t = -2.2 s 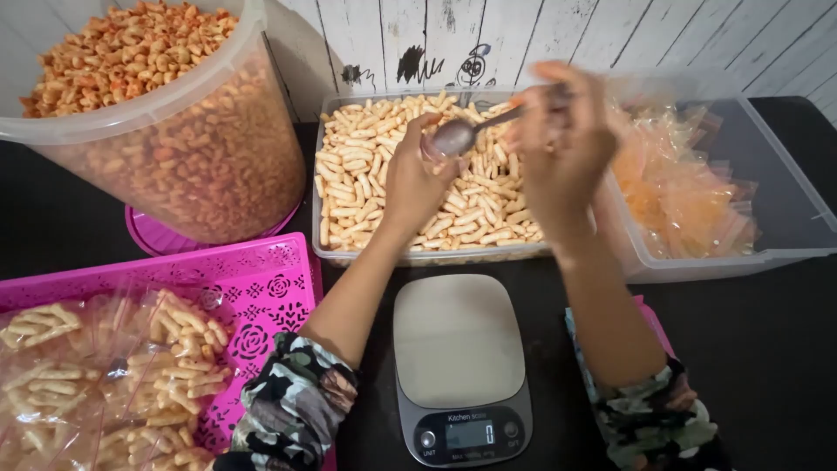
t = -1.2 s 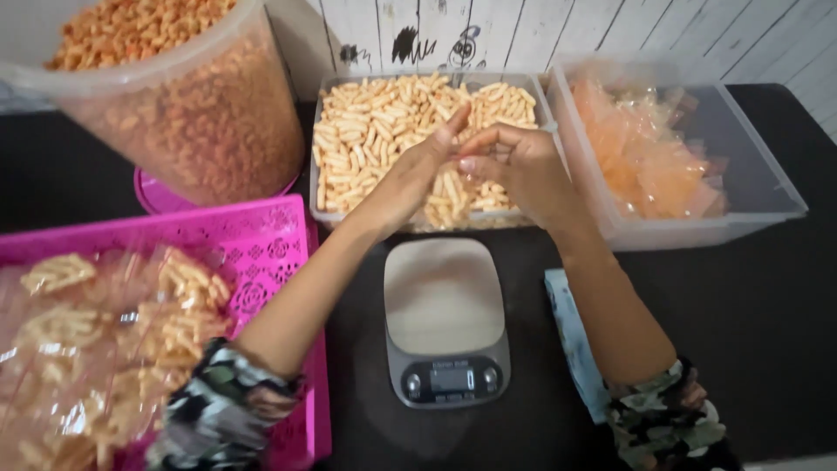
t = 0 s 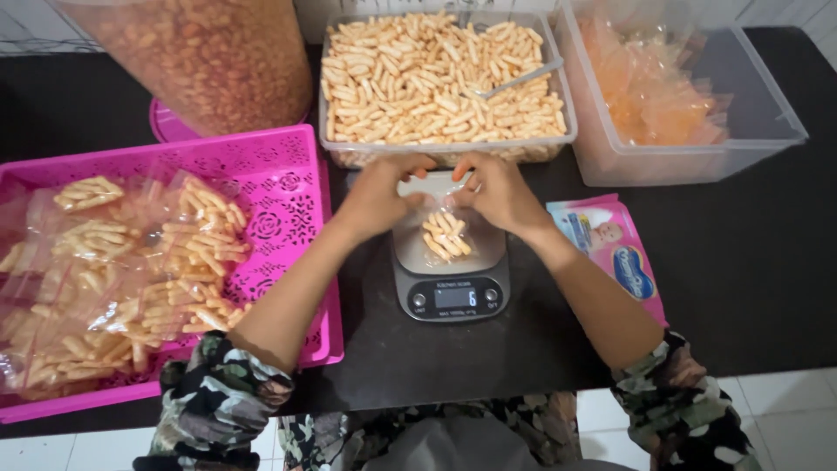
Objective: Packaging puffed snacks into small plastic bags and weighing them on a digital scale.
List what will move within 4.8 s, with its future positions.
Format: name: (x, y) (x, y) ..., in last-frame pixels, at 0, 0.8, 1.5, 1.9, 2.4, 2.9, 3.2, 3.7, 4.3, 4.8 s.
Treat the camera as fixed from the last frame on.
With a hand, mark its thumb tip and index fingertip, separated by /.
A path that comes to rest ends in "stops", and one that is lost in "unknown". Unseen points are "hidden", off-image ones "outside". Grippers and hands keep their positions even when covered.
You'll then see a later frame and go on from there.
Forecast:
small clear zip bag: (445, 229) (221, 191) (224, 198) stops
small clear zip bag: hidden hidden hidden hidden (566, 56) (534, 56) (491, 49) (450, 40) (463, 59) (449, 78)
left hand: (422, 198)/(434, 165) (202, 156)/(182, 146) (462, 113)/(467, 93) (473, 109)/(482, 91) (548, 77)/(549, 74) (521, 77)/(522, 92) (473, 60)/(476, 70) (442, 63)/(445, 75) (465, 72)/(474, 76) (442, 70)/(439, 84)
right hand: (455, 201)/(453, 180) (450, 116)/(450, 112) (672, 97)/(672, 86) (695, 68)/(692, 66) (598, 38)/(595, 37) (649, 6)/(630, 20) (639, 84)/(668, 34) (465, 73)/(471, 70) (464, 53)/(468, 62) (460, 74)/(456, 76)

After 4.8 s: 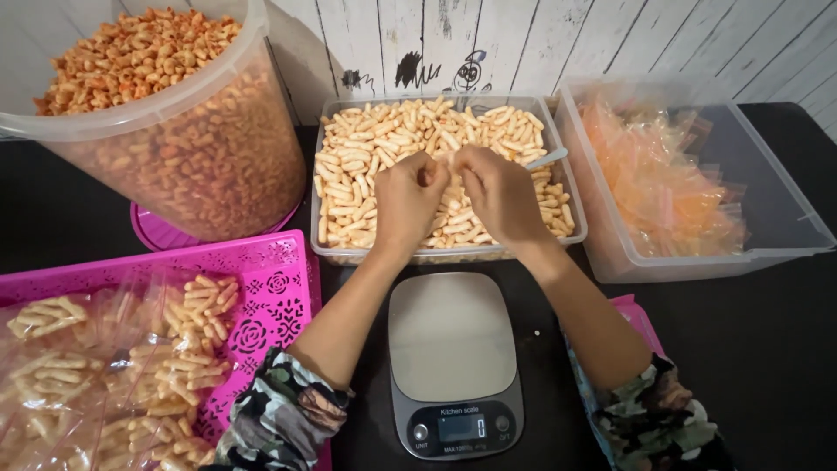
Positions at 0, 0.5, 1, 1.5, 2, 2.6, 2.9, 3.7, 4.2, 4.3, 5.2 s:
metal spoon: (538, 162) (520, 170) (506, 176) (507, 161) (520, 115) (455, 167) (543, 128) (512, 155) (477, 149) (471, 150) (519, 157)
small clear zip bag: (450, 177) (459, 159) (420, 159) (416, 164) (416, 166) (431, 170) (411, 161) (418, 176) (433, 176) (433, 177) (416, 167)
left hand: (443, 170)/(439, 183) (458, 170)/(455, 154) (429, 171)/(420, 139) (431, 177)/(416, 157) (434, 164)/(422, 168) (463, 175)/(446, 157) (416, 170)/(409, 151) (416, 188)/(410, 165) (436, 190)/(427, 166) (457, 183)/(433, 155) (417, 163)/(416, 137)
right hand: (462, 173)/(457, 175) (476, 164)/(473, 167) (520, 148)/(511, 141) (520, 161)/(516, 144) (574, 88)/(563, 77) (463, 162)/(448, 169) (576, 95)/(569, 81) (552, 132)/(551, 124) (493, 125)/(493, 109) (486, 126)/(486, 103) (552, 118)/(543, 109)

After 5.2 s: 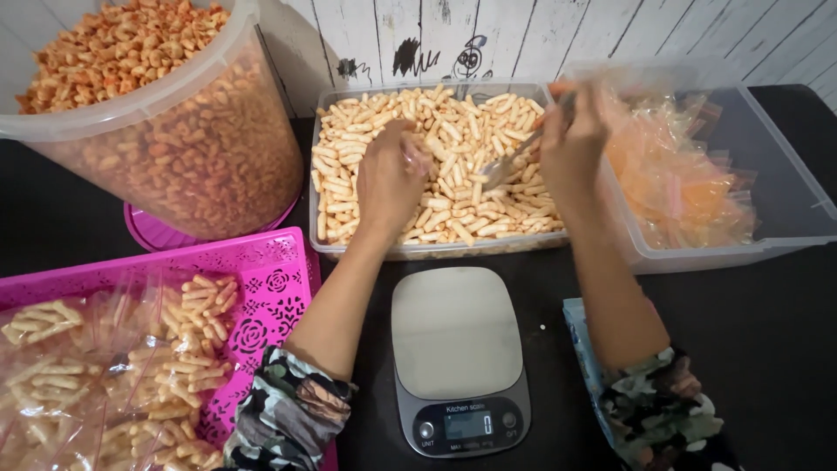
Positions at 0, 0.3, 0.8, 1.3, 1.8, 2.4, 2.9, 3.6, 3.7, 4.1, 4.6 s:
metal spoon: (523, 147) (506, 148) (478, 140) (529, 130) (522, 130) (515, 114) (515, 148) (477, 141) (471, 144) (515, 153) (517, 158)
small clear zip bag: (416, 158) (416, 161) (432, 165) (418, 152) (423, 164) (425, 154) (418, 158) (439, 175) (438, 173) (440, 183) (468, 218)
left hand: (417, 154)/(416, 127) (429, 174)/(421, 142) (453, 176)/(438, 134) (441, 142)/(431, 110) (416, 178)/(422, 133) (458, 169)/(437, 122) (442, 158)/(430, 116) (444, 179)/(449, 134) (453, 178)/(452, 129) (429, 126)/(459, 123) (460, 167)/(464, 147)
right hand: (557, 104)/(548, 95) (552, 120)/(554, 111) (506, 110)/(513, 91) (566, 101)/(552, 90) (566, 102)/(567, 89) (563, 99)/(574, 66) (541, 118)/(543, 107) (492, 111)/(490, 96) (490, 116)/(486, 96) (543, 124)/(568, 92) (469, 189)/(471, 167)

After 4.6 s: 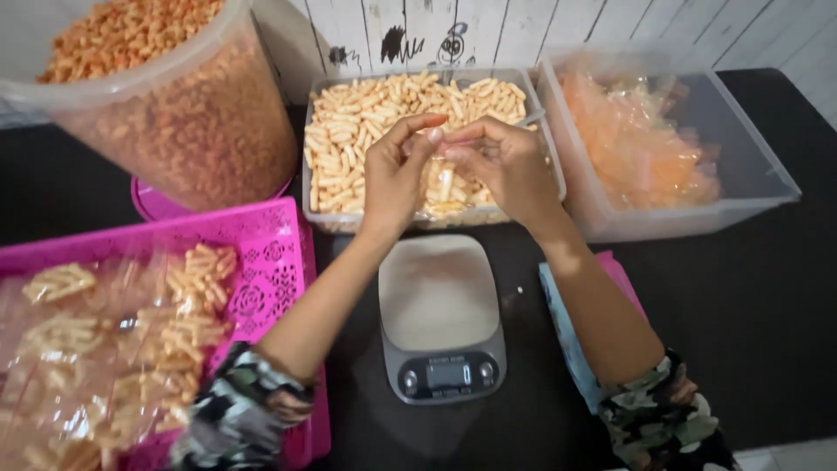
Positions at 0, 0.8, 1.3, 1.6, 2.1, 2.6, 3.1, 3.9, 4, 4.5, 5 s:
small clear zip bag: (443, 179) (440, 308) (441, 298) (407, 250) (212, 279) stops
small clear zip bag: hidden hidden hidden hidden hidden hidden (631, 150) (446, 119) (440, 122) (424, 113) (423, 128)
left hand: (436, 134)/(438, 116) (398, 251)/(398, 233) (423, 272)/(431, 262) (380, 240)/(383, 230) (175, 262)/(138, 235) (397, 166)/(397, 138) (408, 175)/(412, 156) (437, 122)/(426, 91) (434, 126)/(423, 102) (444, 129)/(444, 120) (421, 140)/(413, 156)
right hand: (442, 152)/(444, 132) (483, 235)/(480, 222) (434, 282)/(431, 265) (408, 224)/(409, 210) (452, 135)/(453, 133) (584, 101)/(583, 99) (642, 155)/(646, 149) (465, 126)/(466, 116) (458, 134)/(458, 127) (427, 141)/(433, 140) (441, 149)/(438, 152)

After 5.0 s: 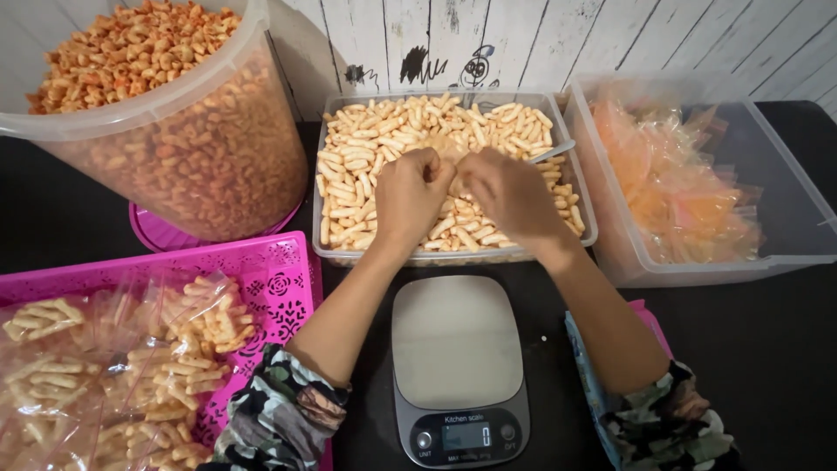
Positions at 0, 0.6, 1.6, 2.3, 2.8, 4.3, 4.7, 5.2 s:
metal spoon: (540, 156) (540, 156) (509, 172) (549, 166) (514, 157) (507, 140) (491, 128) (514, 155)
small clear zip bag: (450, 157) (458, 171) (417, 158) (430, 177) (428, 174) (434, 168) (427, 160) (427, 175)
left hand: (447, 170)/(437, 187) (463, 186)/(449, 194) (426, 175)/(413, 153) (419, 187)/(424, 178) (431, 189)/(421, 177) (441, 194)/(429, 166) (445, 166)/(434, 142) (431, 190)/(423, 165)
right hand: (468, 181)/(464, 184) (467, 182)/(457, 174) (534, 144)/(532, 150) (577, 121)/(568, 110) (551, 131)/(554, 122) (554, 113)/(563, 97) (544, 120)/(514, 120) (547, 132)/(547, 122)

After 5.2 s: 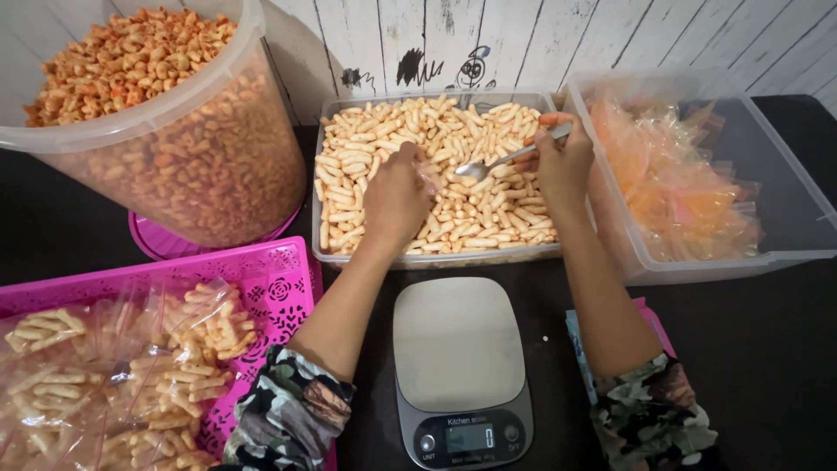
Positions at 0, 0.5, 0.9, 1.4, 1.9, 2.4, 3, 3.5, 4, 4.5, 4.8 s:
metal spoon: (513, 156) (497, 165) (511, 142) (518, 116) (516, 154) (502, 140) (520, 118) (504, 176) stops
small clear zip bag: (426, 177) (416, 161) (418, 166) (417, 158) (418, 165) (433, 166) (438, 156) (445, 179) (467, 235) (455, 358) (468, 361)
left hand: (430, 192)/(422, 167) (431, 176)/(424, 153) (427, 179)/(417, 154) (435, 165)/(424, 142) (428, 183)/(424, 149) (445, 186)/(432, 151) (456, 161)/(438, 105) (449, 137)/(464, 118) (491, 220)/(476, 182) (470, 317)/(468, 298) (469, 320)/(464, 303)
right hand: (545, 132)/(545, 122) (527, 139)/(532, 130) (558, 115)/(564, 105) (576, 86)/(571, 71) (547, 133)/(553, 122) (538, 115)/(549, 98) (568, 100)/(569, 82) (518, 127)/(557, 93) (480, 199)/(484, 184) (474, 317)/(479, 294) (477, 322)/(476, 309)

